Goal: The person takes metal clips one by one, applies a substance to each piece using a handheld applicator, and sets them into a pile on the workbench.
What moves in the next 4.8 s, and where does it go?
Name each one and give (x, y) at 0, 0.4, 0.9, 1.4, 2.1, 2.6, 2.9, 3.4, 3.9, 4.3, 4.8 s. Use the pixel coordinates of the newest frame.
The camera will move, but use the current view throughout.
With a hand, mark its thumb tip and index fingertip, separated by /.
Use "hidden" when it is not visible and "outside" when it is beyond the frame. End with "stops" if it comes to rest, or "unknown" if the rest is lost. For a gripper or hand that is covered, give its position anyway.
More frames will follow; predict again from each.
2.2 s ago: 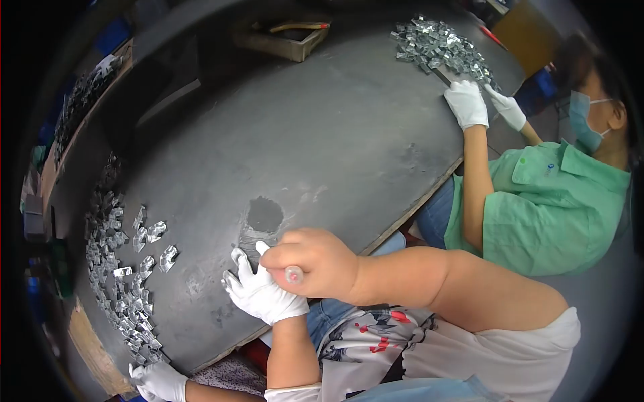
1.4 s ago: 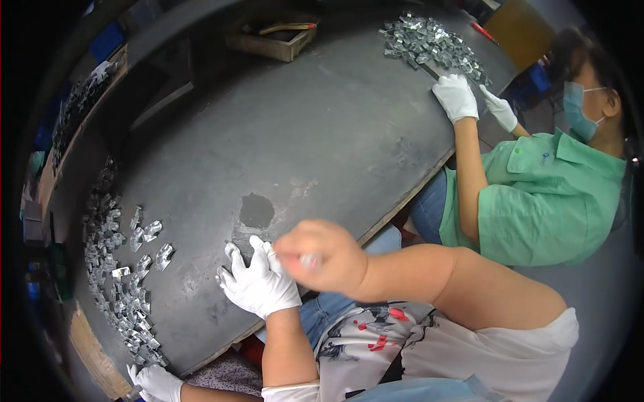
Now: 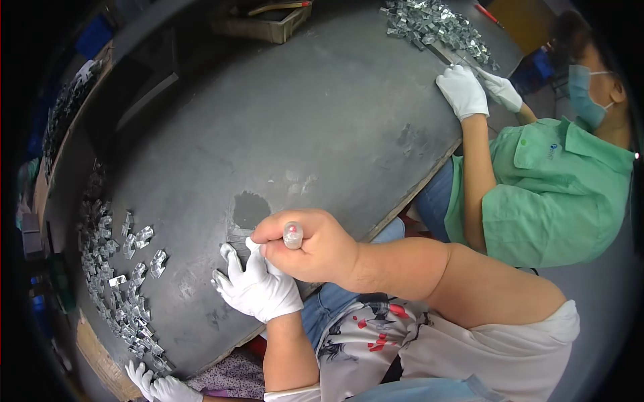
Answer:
metal hand file with wrapped handle: (293, 236) (256, 335) (384, 232) (387, 171) (299, 183) (338, 213) (334, 220) (285, 299) (287, 243) (297, 230) (294, 227)
shiny metal clip: hidden (284, 255) (287, 253) (164, 250) stops
shiny metal clip: hidden hidden (401, 64) (401, 64) (277, 209) (281, 244) (288, 238) (284, 245) (281, 251) stops
left hand: (266, 246)/(251, 246) (259, 258)/(250, 254) (258, 248)/(249, 245) (258, 259)/(238, 251) (258, 257)/(240, 248) (273, 258)/(256, 248) (265, 230)/(248, 223) (267, 248)/(253, 244) stops
right hand: (264, 253)/(254, 243) (257, 321)/(248, 309) (343, 218)/(345, 210) (352, 161)/(354, 147) (280, 189)/(268, 191) (300, 234)/(301, 209) (302, 225)/(301, 213) (260, 292)/(252, 283) (258, 255)/(249, 248) (266, 238)/(259, 228) (264, 246)/(256, 231)

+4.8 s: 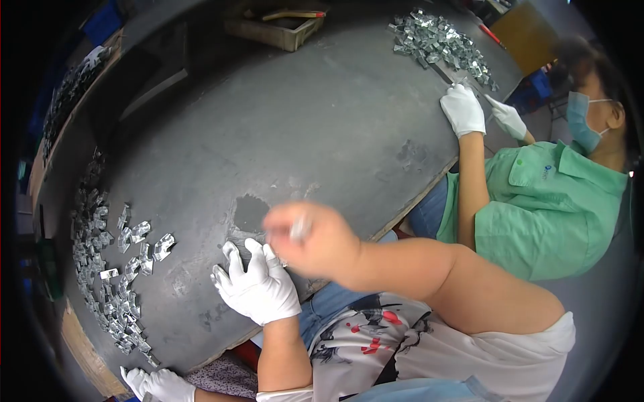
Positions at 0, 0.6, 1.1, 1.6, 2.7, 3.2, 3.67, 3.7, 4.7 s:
metal hand file with wrapped handle: (300, 230) (302, 312) (341, 197) (272, 344) (300, 170) (360, 232) (374, 217) (372, 218) (328, 233)
shiny metal clip: (280, 256) (280, 253) (287, 257) (286, 259) (167, 264) stops
left hand: (266, 253)/(256, 245) (265, 249)/(254, 242) (262, 246)/(252, 240) (266, 251)/(253, 246) (271, 252)/(251, 238) (277, 252)/(255, 238) (275, 249)/(261, 241) (276, 249)/(262, 241) (280, 248)/(269, 239)
right hand: (268, 247)/(262, 232) (280, 295)/(269, 286) (315, 181)/(314, 171) (267, 332)/(265, 310) (310, 179)/(311, 173) (322, 246)/(323, 226) (340, 217)/(342, 204) (337, 220)/(339, 206) (293, 256)/(288, 245)

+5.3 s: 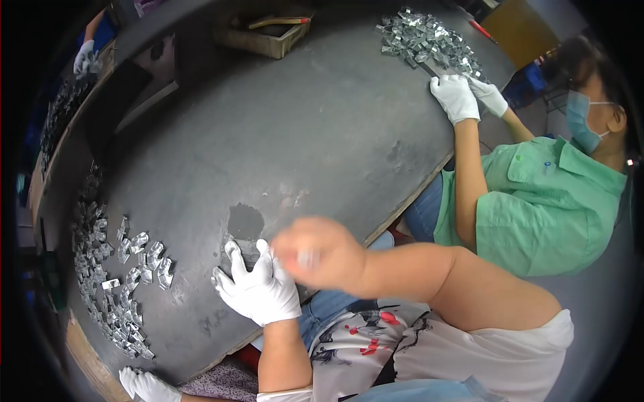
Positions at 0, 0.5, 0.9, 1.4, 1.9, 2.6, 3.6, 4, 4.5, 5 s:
metal hand file with wrapped handle: (307, 259) (310, 262) (308, 213) (312, 303) (337, 210) (280, 337) (376, 244) (317, 180) (269, 204) (335, 220)
shiny metal clip: hidden hidden hidden hidden hidden hidden (359, 108) (359, 108) (266, 215) (275, 260)
left hand: (273, 252)/(263, 246) (271, 252)/(263, 247) (274, 253)/(263, 245) (274, 253)/(261, 245) (267, 252)/(257, 247) (270, 256)/(265, 248) (160, 250)/(148, 249) (273, 266)/(252, 253) (268, 262)/(239, 249) (259, 257)/(237, 242)
right hand: (276, 256)/(271, 246) (283, 261)/(279, 251) (281, 238)/(280, 226) (289, 294)/(283, 284) (311, 206)/(313, 199) (271, 315)/(271, 303) (334, 231)/(336, 228) (311, 181)/(315, 177) (271, 215)/(287, 204) (299, 236)/(310, 229)

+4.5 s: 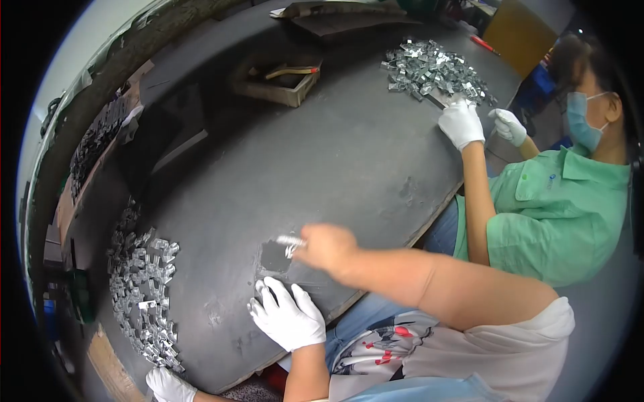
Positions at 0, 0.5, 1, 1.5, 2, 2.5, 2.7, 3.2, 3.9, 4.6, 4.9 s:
metal hand file with wrapped handle: (295, 241) (347, 255) (304, 306) (325, 252) (326, 245) (308, 332) (306, 323) (328, 243) (276, 354) (389, 271) (382, 290)
shiny metal clip: (292, 250) (301, 288) (305, 288) (308, 287) (308, 286) (302, 281) (304, 282) (308, 286) (309, 287) (266, 294) (180, 288)
left hand: (294, 290)/(269, 279) (286, 286)/(267, 273) (293, 282)/(283, 274) (291, 280)/(280, 274) (287, 280)/(280, 274) (287, 281)/(280, 276) (290, 282)/(282, 275) (287, 282)/(282, 279) (288, 285)/(280, 280) (244, 288)/(238, 289) (279, 303)/(260, 294)
right hand: (296, 251)/(310, 241) (317, 269)/(327, 262) (287, 299)/(282, 295) (296, 265)/(296, 254) (298, 258)/(298, 246) (294, 326)/(288, 318) (292, 319)/(285, 309) (309, 244)/(311, 237) (282, 340)/(271, 327) (355, 275)/(356, 261) (347, 287)/(349, 283)

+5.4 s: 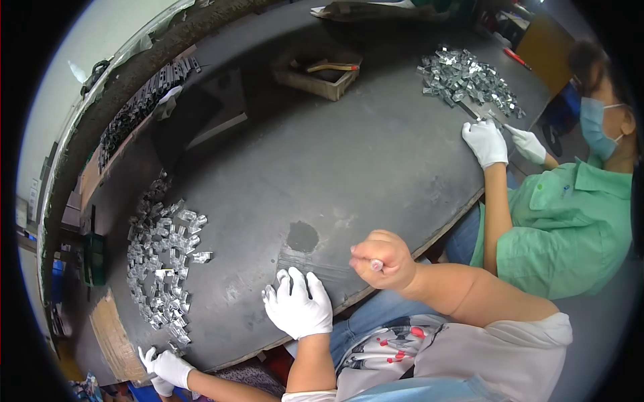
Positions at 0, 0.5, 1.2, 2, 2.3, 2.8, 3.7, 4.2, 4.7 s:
metal hand file with wrapped handle: (376, 265) (370, 264) (391, 258) (386, 143) (368, 154) (347, 202) (331, 305) (342, 243) (317, 320)
shiny metal clip: hidden hidden (390, 157) hidden hidden hidden hidden (328, 285) (330, 284)
left hand: (307, 279)/(294, 271) (308, 278)/(297, 273) (306, 278)/(306, 291) (307, 277)/(308, 294) (309, 277)/(304, 291) (310, 278)/(304, 290) (311, 277)/(303, 271) (311, 275)/(301, 271) (308, 270)/(305, 277)
right hand: (353, 262)/(353, 255) (346, 262)/(348, 254) (360, 255)/(367, 245) (375, 147)/(387, 138) (362, 167)/(371, 157) (347, 215)/(348, 203) (309, 299)/(308, 290) (319, 249)/(320, 243) (308, 307)/(306, 305)

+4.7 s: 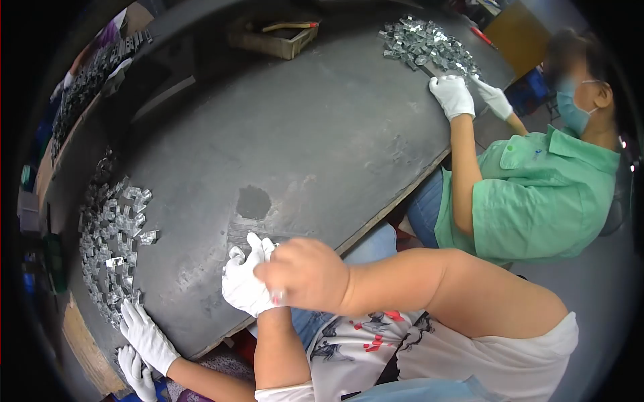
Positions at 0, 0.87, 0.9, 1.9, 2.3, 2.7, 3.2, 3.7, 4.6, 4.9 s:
metal hand file with wrapped handle: (279, 295) (262, 329) (264, 316) (352, 199) (324, 211) (349, 197) (365, 198) (359, 194) (253, 228) (315, 212)
left hand: (263, 240)/(260, 249) (261, 252)/(250, 246) (261, 251)/(250, 245) (248, 252)/(234, 248) (251, 253)/(236, 250) (251, 254)/(237, 251) (250, 254)/(235, 251) (251, 255)/(237, 250) (248, 255)/(235, 247) (239, 246)/(217, 235)
right hand: (266, 281)/(263, 278) (261, 300)/(250, 289) (261, 296)/(251, 285) (322, 195)/(327, 186) (310, 210)/(312, 201) (331, 197)/(334, 189) (342, 192)/(350, 185) (335, 191)/(344, 179) (254, 242)/(248, 228) (281, 232)/(286, 225)

